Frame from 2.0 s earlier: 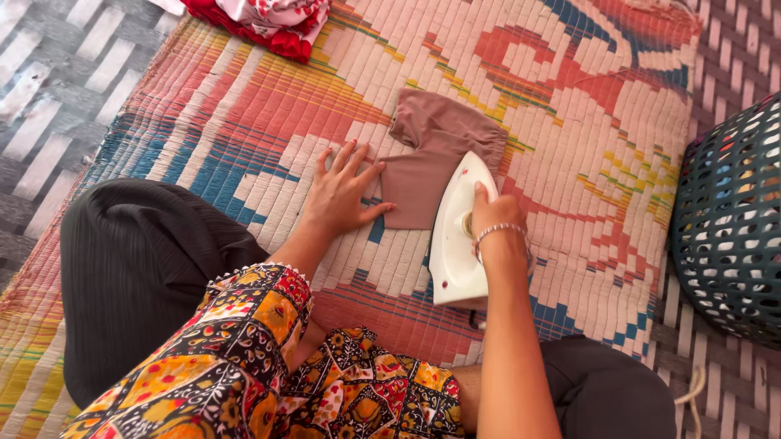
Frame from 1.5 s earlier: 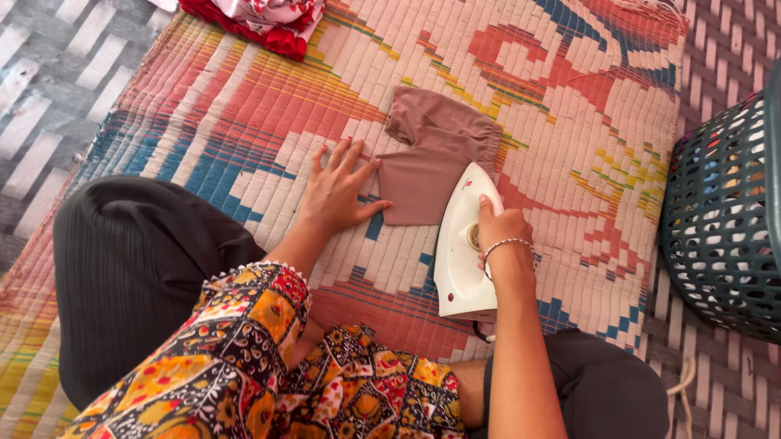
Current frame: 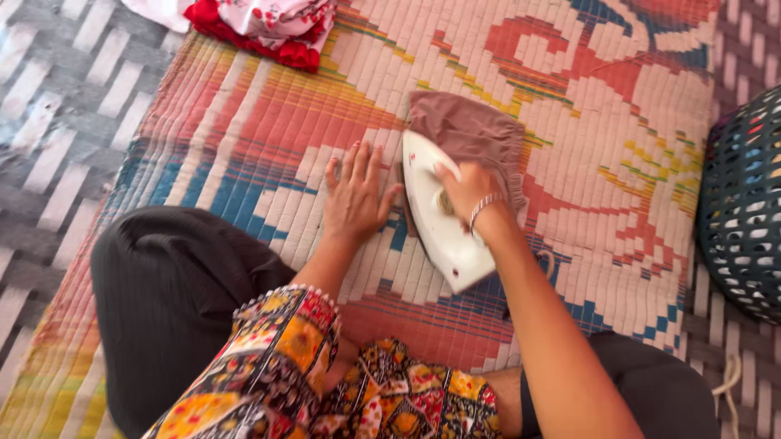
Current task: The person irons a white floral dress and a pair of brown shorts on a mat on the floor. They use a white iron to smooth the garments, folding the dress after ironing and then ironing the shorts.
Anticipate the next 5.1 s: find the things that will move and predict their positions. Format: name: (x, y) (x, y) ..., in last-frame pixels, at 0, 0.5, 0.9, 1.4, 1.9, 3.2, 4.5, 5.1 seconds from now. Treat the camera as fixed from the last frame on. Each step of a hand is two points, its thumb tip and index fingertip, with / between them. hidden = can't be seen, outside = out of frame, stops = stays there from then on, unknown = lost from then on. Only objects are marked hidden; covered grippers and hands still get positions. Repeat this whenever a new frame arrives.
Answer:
white iron: (447, 213) (454, 240) (443, 208) (465, 246) (476, 249) (491, 246) (438, 215) (418, 195)
left hand: (398, 186)/(375, 145) (397, 191)/(382, 155) (401, 205)/(386, 158) (405, 212)/(398, 178) (405, 217)/(397, 173) (405, 219)/(393, 174) (377, 186)/(365, 156) (369, 184)/(364, 152)
right hand: (435, 164)/(450, 194) (443, 192)/(460, 217) (433, 163)/(454, 183) (468, 197)/(484, 220) (483, 198)/(493, 226) (499, 199)/(503, 233) (424, 172)/(445, 202) (405, 147)/(428, 176)

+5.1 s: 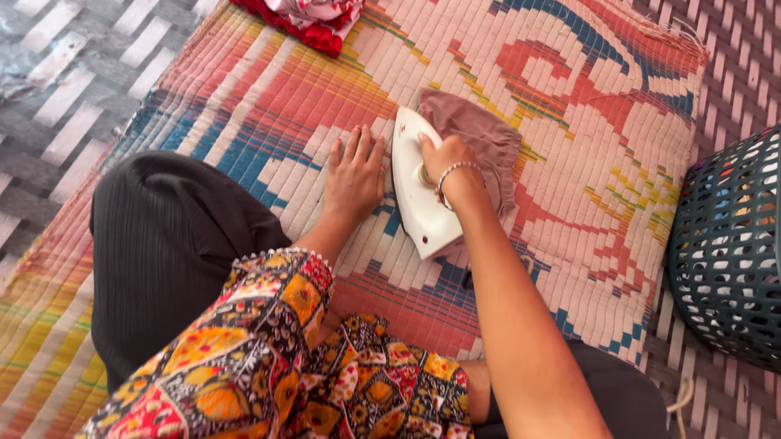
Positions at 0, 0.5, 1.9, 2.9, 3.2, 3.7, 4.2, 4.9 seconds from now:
white iron: (426, 184) (431, 215) (458, 233) (481, 212) (490, 249) (486, 240) (468, 218) (440, 192)
left hand: (381, 169)/(380, 137) (381, 168)/(379, 132) (408, 183)/(407, 165) (405, 175)/(405, 157) (406, 179)/(406, 161) (403, 177)/(399, 152) (396, 173)/(383, 138) (389, 167)/(382, 136)
right hand: (420, 136)/(438, 168) (428, 168)/(444, 200) (466, 184)/(478, 214) (496, 167)/(503, 199) (509, 203)/(509, 237) (491, 193)/(498, 226) (463, 175)/(477, 211) (434, 148)/(449, 181)

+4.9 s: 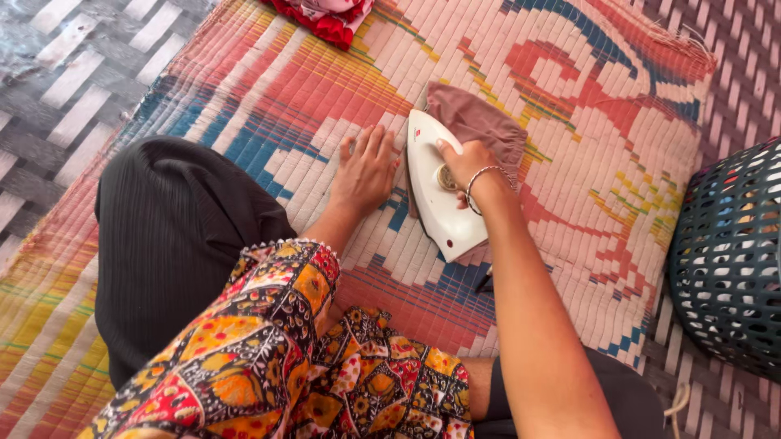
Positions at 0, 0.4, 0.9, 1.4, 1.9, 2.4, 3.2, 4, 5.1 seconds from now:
white iron: (445, 188) (449, 222) (438, 201) (438, 191) (455, 235) (471, 237) (493, 238) (466, 216) (436, 215)
left hand: (395, 160)/(389, 129) (396, 158)/(388, 128) (389, 151)/(384, 125) (392, 160)/(390, 136) (405, 175)/(407, 155) (404, 174)/(405, 156) (408, 174)/(407, 155) (405, 170)/(396, 142) (392, 160)/(389, 131)
right hand: (441, 142)/(455, 177) (446, 177)/(461, 211) (435, 156)/(448, 192) (436, 145)/(447, 178) (460, 185)/(469, 220) (486, 191)/(489, 226) (515, 193)/(511, 230) (461, 169)/(476, 208) (429, 166)/(447, 197)

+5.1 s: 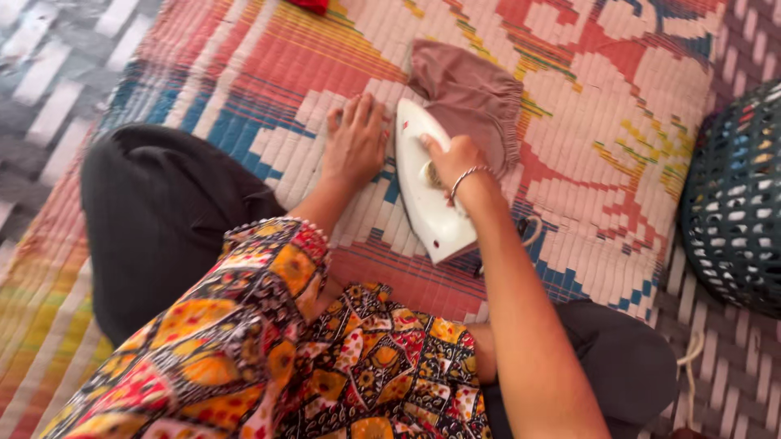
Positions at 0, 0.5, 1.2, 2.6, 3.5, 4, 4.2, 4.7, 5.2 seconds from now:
white iron: (433, 183) (423, 152) (442, 165) (483, 170) (448, 174) (432, 147) (431, 164) (431, 154) (453, 189)
left hand: (385, 132)/(380, 102) (386, 132)/(380, 103) (395, 141)/(397, 119) (403, 147)/(399, 120) (393, 134)/(380, 105) (390, 132)/(381, 103) (388, 129)/(385, 105) (389, 130)/(388, 108) (397, 136)/(403, 110)
right hand: (422, 133)/(443, 164) (412, 98)/(435, 122) (436, 118)/(454, 150) (493, 125)/(500, 160) (435, 132)/(457, 167) (420, 101)/(443, 138) (421, 121)/(442, 158) (423, 110)/(446, 147) (448, 143)/(469, 181)

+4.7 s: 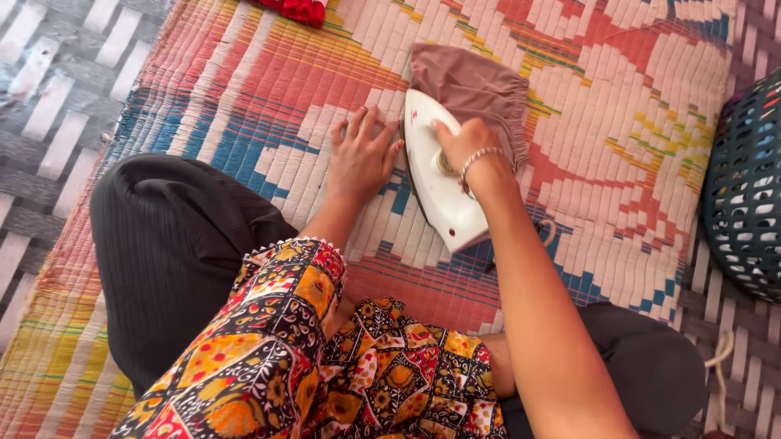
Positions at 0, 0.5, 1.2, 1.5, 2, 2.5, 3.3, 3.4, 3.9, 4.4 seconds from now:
white iron: (444, 171) (466, 205) (474, 203) (488, 176) (612, 225) (627, 215) stops
brown shorts: (469, 115) (469, 115) (469, 115) (469, 115) (469, 115) (457, 136) (446, 217) (451, 215) (455, 137) (430, 170)
left hand: (398, 145)/(395, 122) (406, 150)/(411, 123) (403, 149)/(403, 131) (404, 149)/(404, 130) (413, 175)/(403, 142) (422, 199)/(428, 188) (399, 201)/(377, 195) (391, 197)/(381, 185) (413, 128)/(396, 109) (386, 185)/(368, 187)
right hand: (432, 124)/(457, 159) (460, 156)/(481, 193) (477, 154)/(491, 192) (492, 131)/(516, 153) (622, 184)/(651, 198) (516, 180)/(510, 164) (497, 177)/(519, 160) (502, 182)/(524, 169) (511, 195)/(516, 203) (499, 210)/(500, 220)

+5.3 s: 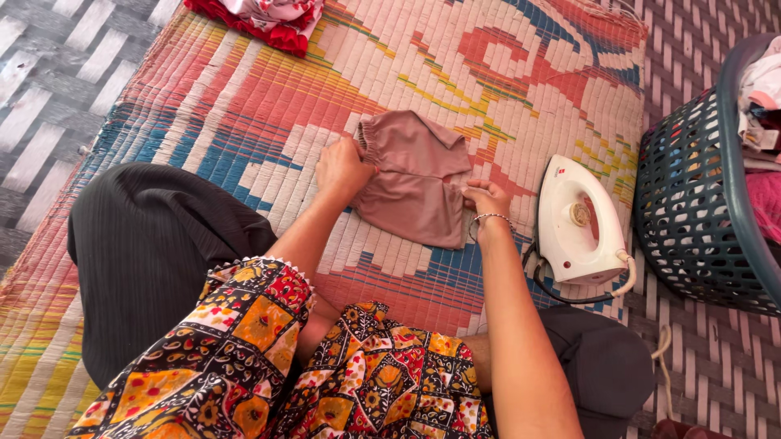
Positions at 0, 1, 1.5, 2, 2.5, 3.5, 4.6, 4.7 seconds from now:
white iron: (581, 222) (581, 222) (581, 222) (581, 222) (581, 222) (581, 222) (565, 218) (565, 219)
brown shorts: (412, 178) (415, 183) (422, 194) (421, 187) (416, 163) (419, 168) stops
left hand: (377, 168)/(359, 153) (375, 162)/(360, 144) (392, 162)/(396, 141) (371, 138)/(356, 125) (366, 118)/(345, 107) (399, 202)/(387, 174) (405, 120)/(406, 107) (409, 103)/(411, 82)
right hand: (465, 192)/(469, 185) (469, 193)/(468, 200) (453, 176)/(446, 169) (479, 167)/(482, 158) (484, 173)/(486, 172) (402, 208)/(415, 175) (572, 199)/(590, 205) (571, 200)/(588, 207)

